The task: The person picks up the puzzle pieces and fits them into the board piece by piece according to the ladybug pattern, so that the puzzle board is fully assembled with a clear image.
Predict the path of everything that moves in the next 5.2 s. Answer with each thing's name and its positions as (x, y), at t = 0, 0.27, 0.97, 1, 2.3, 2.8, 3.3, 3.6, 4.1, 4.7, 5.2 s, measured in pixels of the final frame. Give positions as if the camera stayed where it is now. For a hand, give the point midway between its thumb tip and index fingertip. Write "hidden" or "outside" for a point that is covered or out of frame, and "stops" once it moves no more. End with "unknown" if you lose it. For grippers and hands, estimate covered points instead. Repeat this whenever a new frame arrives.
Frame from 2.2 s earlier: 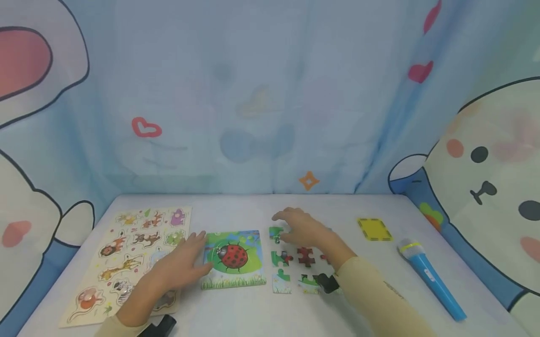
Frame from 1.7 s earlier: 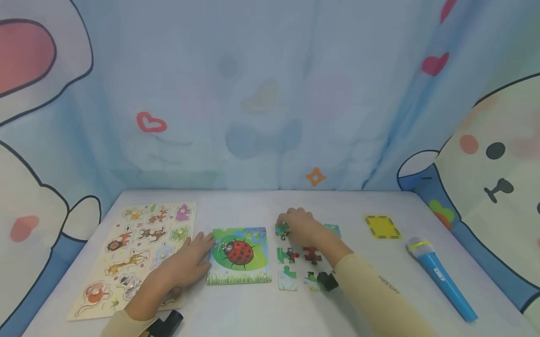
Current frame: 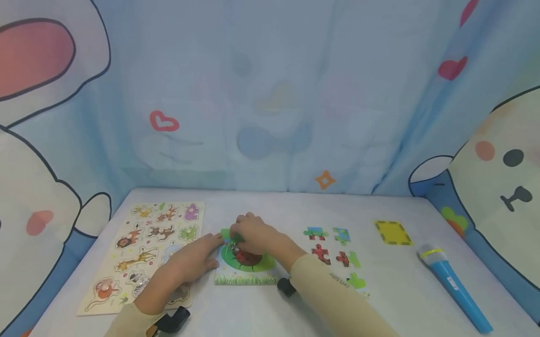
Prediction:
blue and green edge puzzle piece: (316, 233) (316, 233) hidden hidden (314, 231) (291, 228) (267, 234) (254, 236) (249, 236) stops
right hand: (251, 241) (249, 240) (287, 224) (289, 223) (329, 231) (306, 229) (282, 234) (270, 237) (264, 239) (270, 233) (311, 216)

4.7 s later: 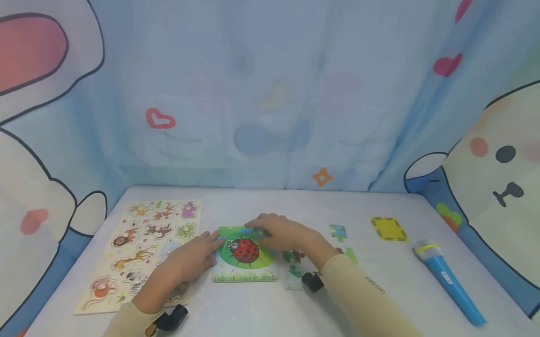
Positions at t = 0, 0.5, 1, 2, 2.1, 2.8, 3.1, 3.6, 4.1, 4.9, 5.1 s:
blue corner puzzle piece: (338, 232) (338, 232) (338, 232) (311, 227) (301, 229) (267, 236) (265, 234) stops
right hand: (267, 231) (309, 214) (341, 222) (326, 227) (317, 229) (286, 234) (282, 235) (277, 236) (275, 238) (275, 238) (284, 240)

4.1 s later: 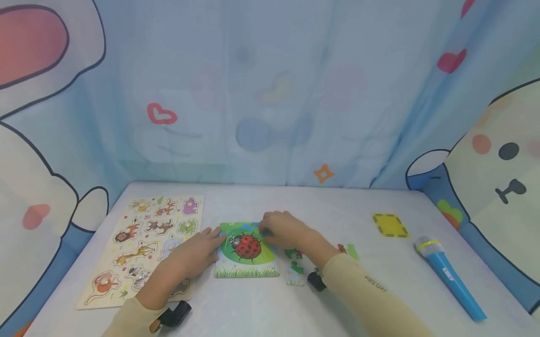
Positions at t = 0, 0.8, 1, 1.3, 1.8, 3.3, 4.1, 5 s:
ladybug head puzzle piece: (293, 254) (293, 254) (293, 254) (293, 254) (295, 248) (236, 249) (231, 247) (230, 247)
right hand: (277, 235) (276, 235) (286, 236) (304, 243) (313, 248) (256, 246) (252, 247) (253, 249)

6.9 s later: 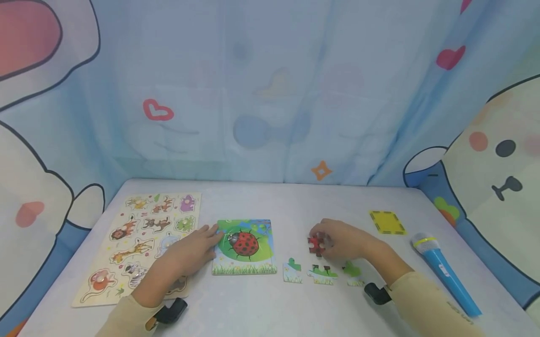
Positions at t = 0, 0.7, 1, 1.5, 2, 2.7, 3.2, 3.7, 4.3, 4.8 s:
red spotted center puzzle piece: (316, 245) (285, 238) (270, 239) (251, 242) (246, 243) stops
right hand: (328, 243) (301, 237) (287, 239) (273, 241) (262, 242) (261, 243) (290, 230) (325, 230) (352, 243) (349, 239)

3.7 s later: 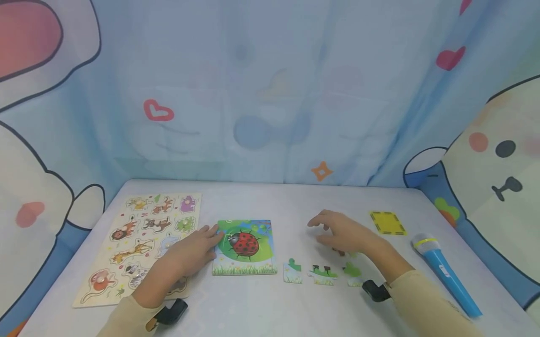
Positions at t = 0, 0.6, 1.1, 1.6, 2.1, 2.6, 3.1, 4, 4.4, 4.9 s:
red and green edge puzzle piece: (341, 251) (343, 248) (338, 240) (308, 236) (274, 239) (261, 243) stops
right hand: (326, 231) (353, 243) (349, 239) (321, 236) (290, 239) (277, 243) (275, 244) (282, 240) (302, 261) (304, 261)

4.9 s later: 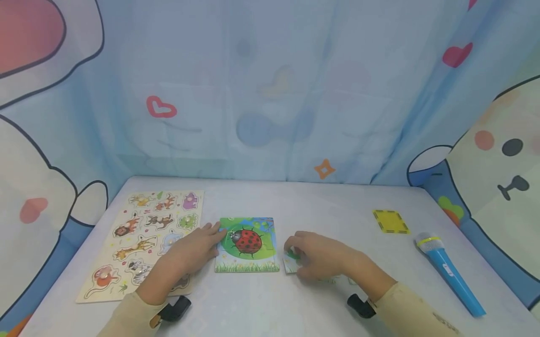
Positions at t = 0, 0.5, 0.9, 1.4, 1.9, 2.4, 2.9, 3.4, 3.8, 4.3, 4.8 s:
grass corner puzzle piece: (292, 261) (267, 254) (248, 257) (233, 257) (229, 260) stops
ladybug legs and grass puzzle piece: (324, 272) (324, 272) (324, 272) (324, 272) (324, 272) (324, 272) (324, 272) (324, 272) (325, 274) (313, 265) (284, 254)
right hand: (306, 259) (279, 250) (263, 254) (249, 256) (246, 257) (252, 255) (293, 230) (328, 243) (338, 274) (328, 263) (299, 252)

